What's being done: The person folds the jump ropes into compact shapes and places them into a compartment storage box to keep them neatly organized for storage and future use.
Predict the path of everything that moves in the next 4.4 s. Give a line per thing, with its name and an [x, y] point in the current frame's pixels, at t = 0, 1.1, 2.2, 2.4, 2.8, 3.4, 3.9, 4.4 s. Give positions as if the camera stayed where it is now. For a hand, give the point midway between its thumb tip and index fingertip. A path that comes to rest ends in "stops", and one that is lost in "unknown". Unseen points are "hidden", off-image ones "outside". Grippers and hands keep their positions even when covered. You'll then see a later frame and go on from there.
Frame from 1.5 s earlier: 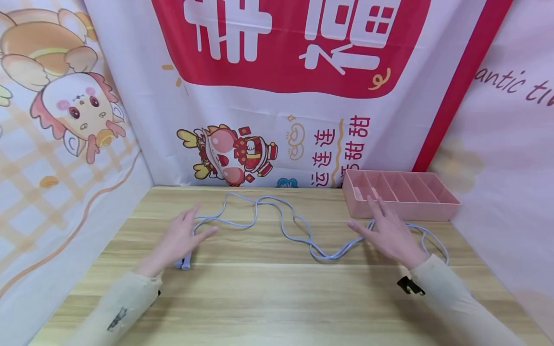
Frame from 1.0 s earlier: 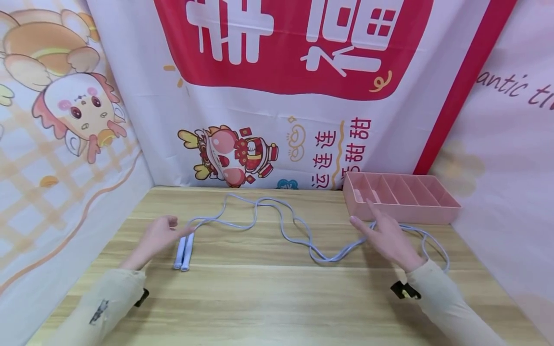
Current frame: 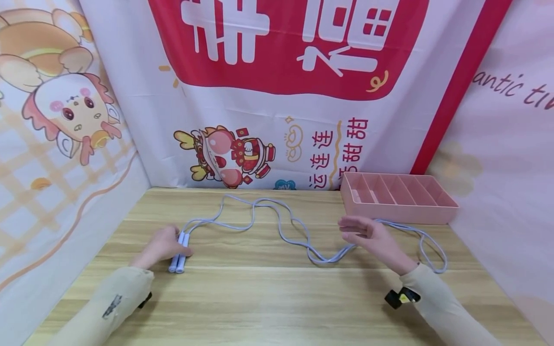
left hand: [183, 248] [179, 238] [211, 226] [222, 227] [243, 233] [276, 238] [279, 242] [279, 249]
right hand: [338, 227] [339, 231] [329, 237] [328, 231] [312, 225] [295, 229] [302, 232] [310, 227]

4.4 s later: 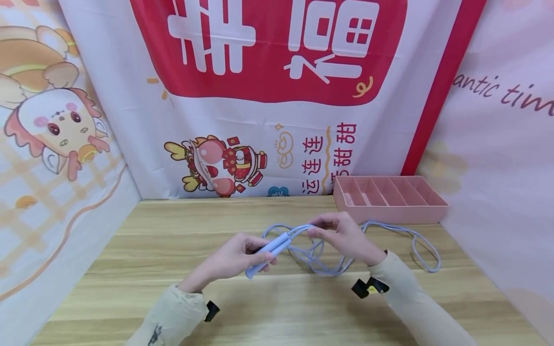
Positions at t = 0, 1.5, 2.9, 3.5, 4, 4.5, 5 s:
light blue jump rope: [283, 239] [273, 233] [270, 215] [289, 223] stops
left hand: [272, 255] [258, 249] [264, 231] [287, 236] stops
right hand: [303, 231] [321, 211] [303, 230] [299, 230] [296, 229] stops

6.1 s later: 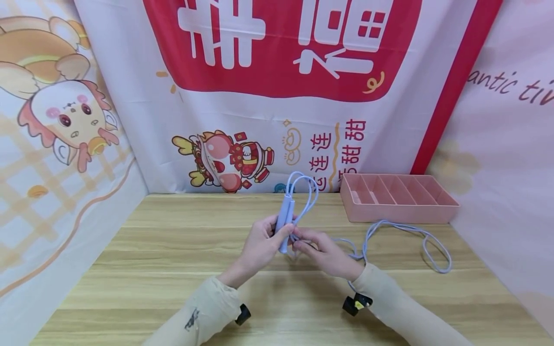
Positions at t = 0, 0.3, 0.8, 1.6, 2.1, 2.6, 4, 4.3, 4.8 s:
light blue jump rope: [287, 212] [278, 205] [252, 190] [284, 238] [297, 255] [294, 253] [300, 254] [292, 237] [277, 221]
left hand: [290, 220] [284, 214] [258, 199] [277, 243] [291, 252] [286, 246] [297, 251] [290, 236] [275, 219]
right hand: [286, 239] [292, 242] [300, 238] [306, 239] [302, 239] [303, 239] [301, 240] [305, 243] [292, 243]

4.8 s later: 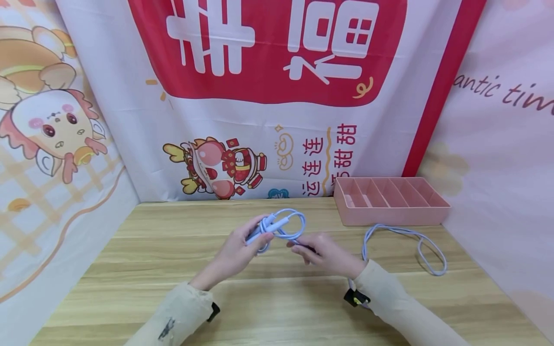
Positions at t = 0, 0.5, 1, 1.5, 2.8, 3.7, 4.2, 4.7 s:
light blue jump rope: [270, 228] [274, 225] [277, 233] [278, 236] [285, 255] [285, 256] [286, 256] [292, 257]
left hand: [268, 225] [274, 227] [276, 235] [277, 238] [279, 258] [280, 259] [280, 258] [288, 255]
right hand: [286, 249] [287, 254] [283, 254] [285, 256] [287, 263] [290, 257] [292, 256] [293, 245]

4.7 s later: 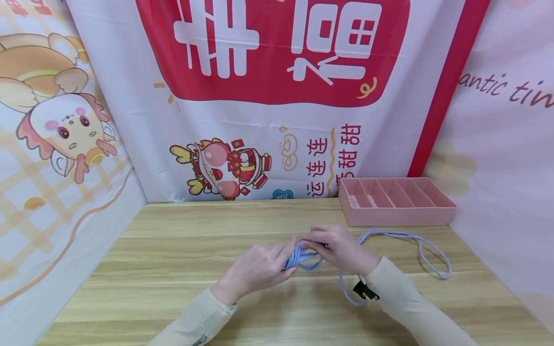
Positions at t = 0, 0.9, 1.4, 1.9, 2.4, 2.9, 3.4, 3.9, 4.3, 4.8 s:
light blue jump rope: [296, 257] [305, 260] [305, 264] [299, 253] [285, 232] [273, 219] [263, 212] [260, 211] [253, 208] [253, 208]
left hand: [292, 254] [301, 261] [304, 267] [297, 255] [282, 234] [270, 220] [261, 215] [259, 214] [254, 210] [252, 210]

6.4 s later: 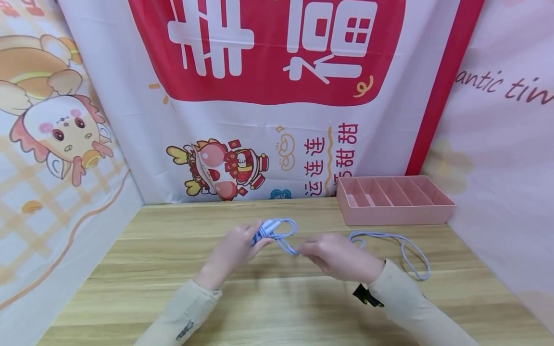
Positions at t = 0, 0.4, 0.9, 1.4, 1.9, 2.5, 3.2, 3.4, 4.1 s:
light blue jump rope: [266, 230] [287, 258] [295, 271] [297, 272] [296, 266] [291, 258] [278, 237] [276, 234] [267, 224]
left hand: [266, 233] [285, 259] [291, 280] [291, 276] [292, 264] [292, 257] [278, 237] [275, 234] [269, 223]
right hand: [294, 255] [291, 259] [293, 250] [296, 240] [298, 233] [299, 235] [298, 242] [295, 240] [288, 251]

